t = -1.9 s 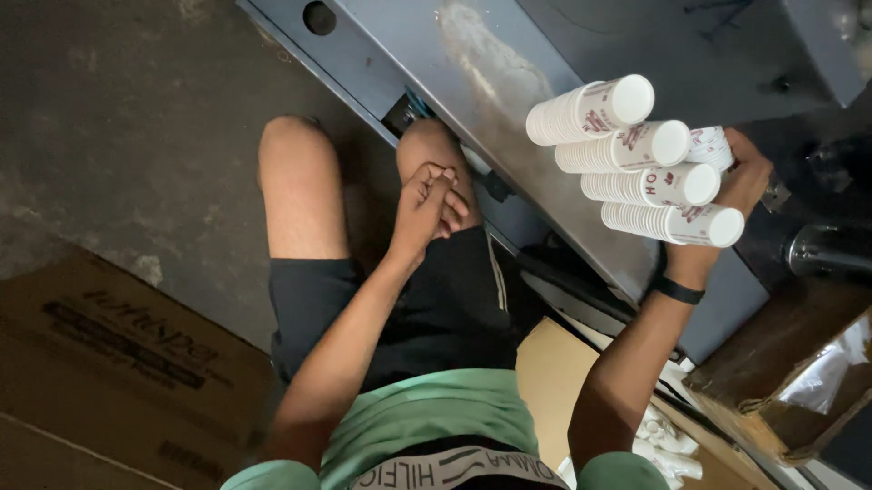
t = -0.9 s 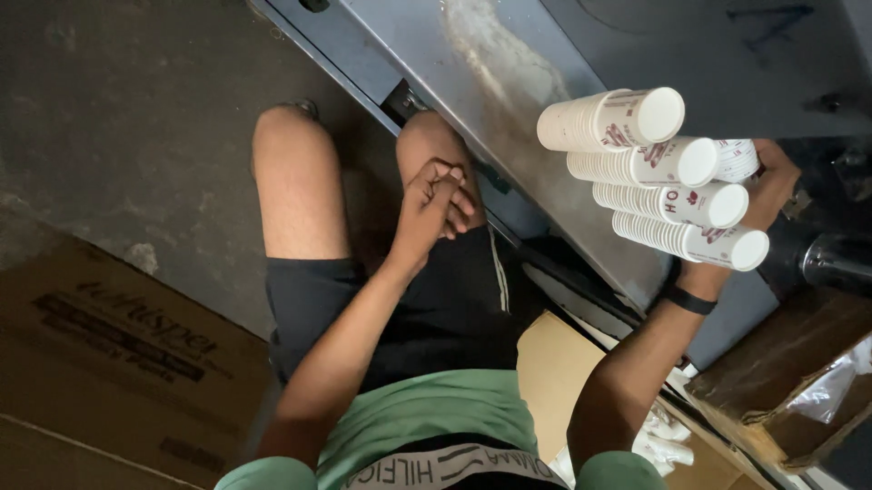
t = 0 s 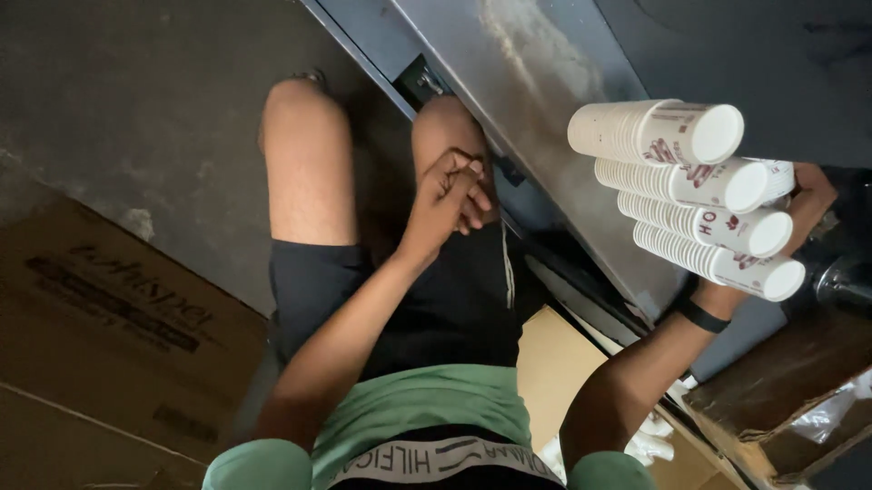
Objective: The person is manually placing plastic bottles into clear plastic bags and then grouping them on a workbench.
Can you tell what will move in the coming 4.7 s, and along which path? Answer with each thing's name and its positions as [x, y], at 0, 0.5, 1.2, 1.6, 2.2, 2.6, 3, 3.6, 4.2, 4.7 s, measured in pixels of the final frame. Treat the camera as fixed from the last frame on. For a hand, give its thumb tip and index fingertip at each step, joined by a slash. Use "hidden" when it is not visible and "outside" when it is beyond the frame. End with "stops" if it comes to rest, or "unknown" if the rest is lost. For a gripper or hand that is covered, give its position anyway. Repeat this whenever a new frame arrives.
short stack of white printed paper cups: [777, 178] [767, 175] [746, 160] [753, 164] [797, 197] [763, 184] [778, 176] [743, 182] [725, 170] [728, 177]
left hand: [474, 166]/[476, 175] [474, 166]/[477, 175] [472, 163]/[474, 173] [472, 165]/[473, 174] [476, 175]/[483, 183] [466, 182]/[474, 187] [468, 177]/[472, 184] stops
right hand: [718, 188]/[753, 174] [729, 189]/[766, 174] [707, 169]/[758, 157] [716, 174]/[763, 160] [685, 180]/[728, 168] [707, 176]/[749, 168] [724, 177]/[786, 180] [712, 178]/[753, 172] [692, 187]/[742, 160] [697, 187]/[753, 163]

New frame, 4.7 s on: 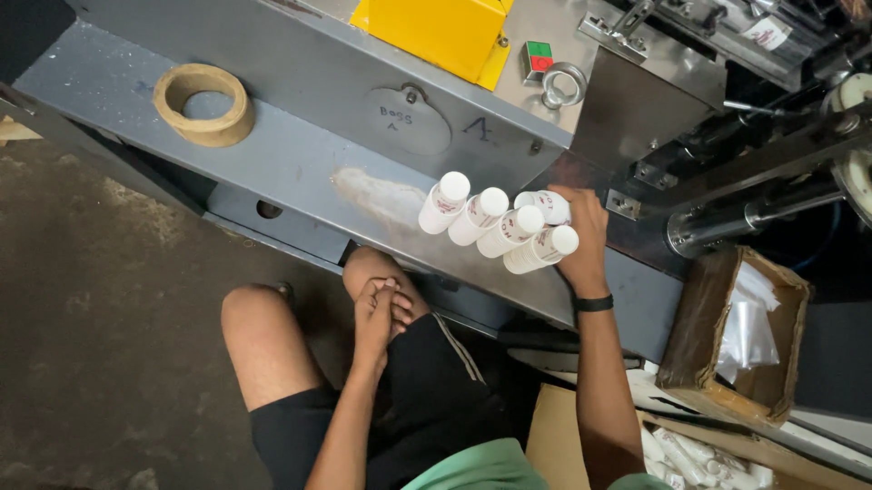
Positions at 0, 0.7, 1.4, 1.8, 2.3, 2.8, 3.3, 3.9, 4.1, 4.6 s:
short stack of white printed paper cups: [546, 206] [551, 203] [546, 197] [554, 189] [562, 193] [568, 196] [559, 196] [552, 195] [554, 195] [567, 181]
right hand: [534, 221]/[554, 191] [536, 220]/[558, 195] [537, 217]/[555, 192] [545, 216]/[561, 193] [553, 218]/[568, 194] [556, 216]/[574, 198] [545, 216]/[565, 199] [537, 216]/[561, 198] [536, 217]/[561, 196] [548, 222]/[566, 194]

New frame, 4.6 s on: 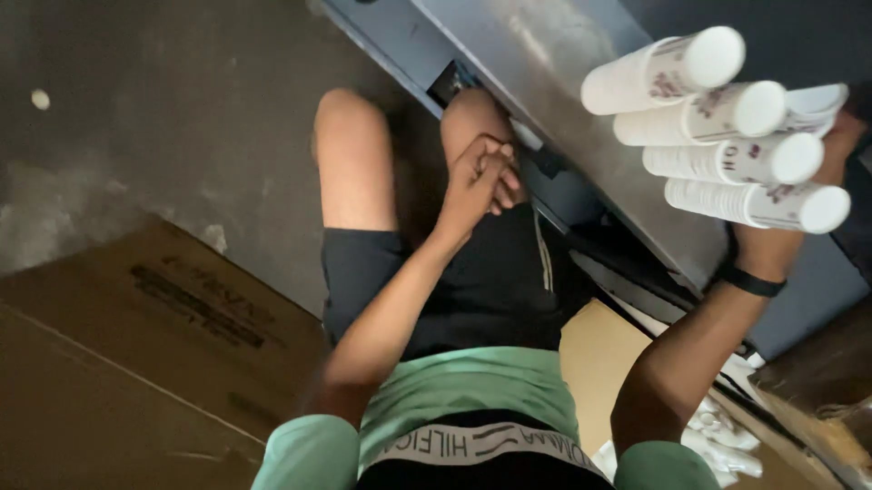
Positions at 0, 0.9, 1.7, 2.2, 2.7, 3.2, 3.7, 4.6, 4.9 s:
short stack of white printed paper cups: [812, 109] [798, 123] [787, 118] [790, 117] [805, 115] [811, 122] [792, 119] [809, 110] [827, 118]
right hand: [738, 159]/[796, 128] [746, 146]/[798, 127] [730, 145]/[782, 130] [733, 145]/[786, 128] [730, 162]/[785, 137] [726, 168]/[775, 154] [714, 161]/[766, 144] [735, 177]/[762, 160] [737, 177]/[780, 157]

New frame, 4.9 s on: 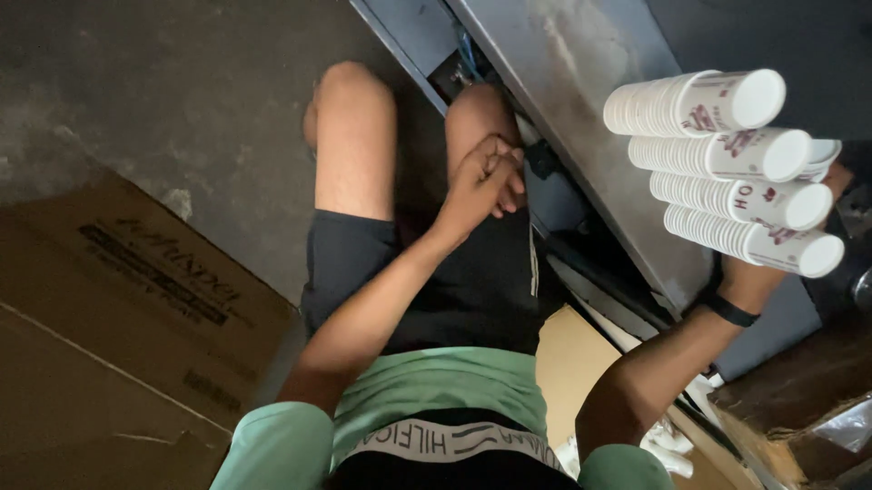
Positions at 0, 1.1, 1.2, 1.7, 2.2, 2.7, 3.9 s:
short stack of white printed paper cups: [820, 158] [810, 158] [801, 157] [807, 156] [807, 150] [818, 157] [800, 156]
right hand: [729, 201]/[771, 188] [729, 176]/[793, 158] [719, 191]/[770, 176] [727, 188]/[768, 174] [730, 188]/[770, 180] [737, 188]/[782, 174] [714, 178]/[741, 164]

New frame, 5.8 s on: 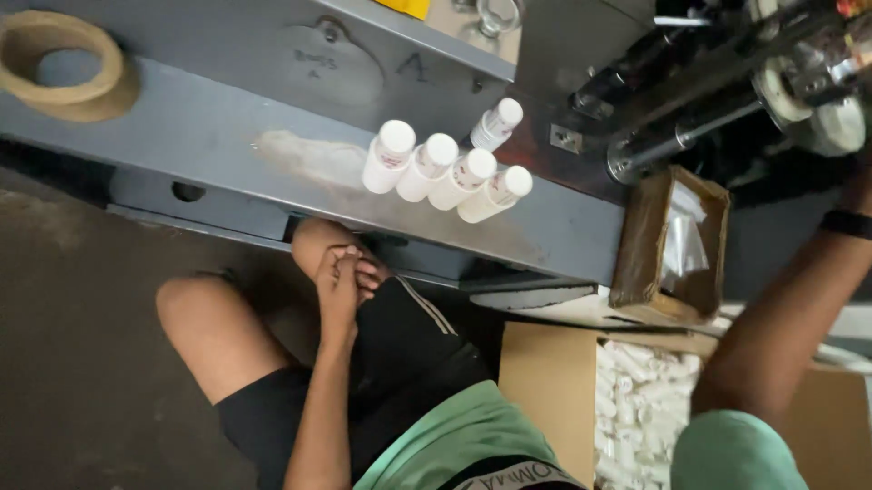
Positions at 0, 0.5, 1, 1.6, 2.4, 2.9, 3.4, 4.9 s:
tall stack of white printed paper cups: hidden hidden [768, 126] [533, 159] [503, 98] [522, 125] [565, 63] [684, 198]
left hand: [349, 249]/[357, 255] [340, 256]/[348, 260] [343, 260]/[351, 261] [336, 260]/[345, 264] [331, 258]/[340, 260] [330, 258]/[340, 260] [328, 258]/[337, 260] [340, 258]/[349, 260]

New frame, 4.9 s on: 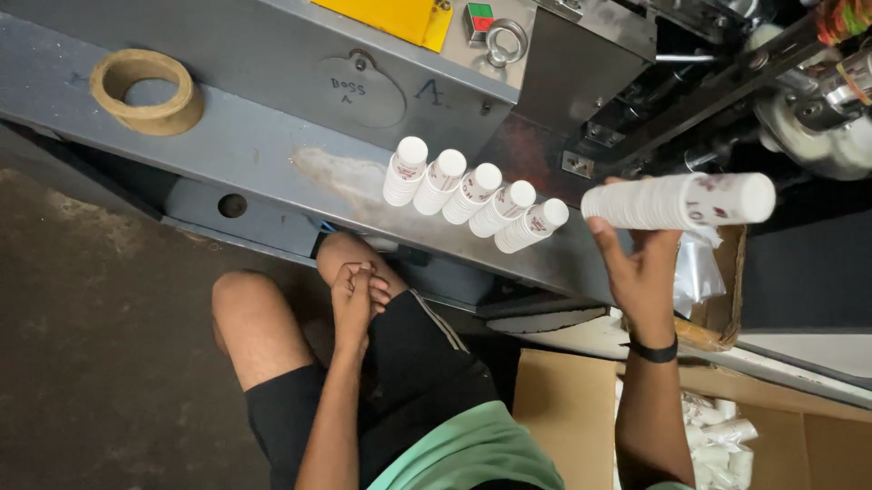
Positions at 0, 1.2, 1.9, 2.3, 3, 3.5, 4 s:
tall stack of white printed paper cups: [677, 201] [554, 231] stops
small stack of a few paper cups: hidden [598, 208] [584, 216] [587, 217] [525, 151] stops
right hand: [589, 223]/[628, 186] [582, 220]/[629, 189] [562, 231]/[585, 205] [567, 232]/[590, 203] [520, 160]/[538, 140] [515, 161]/[532, 149] [516, 160]/[533, 147]

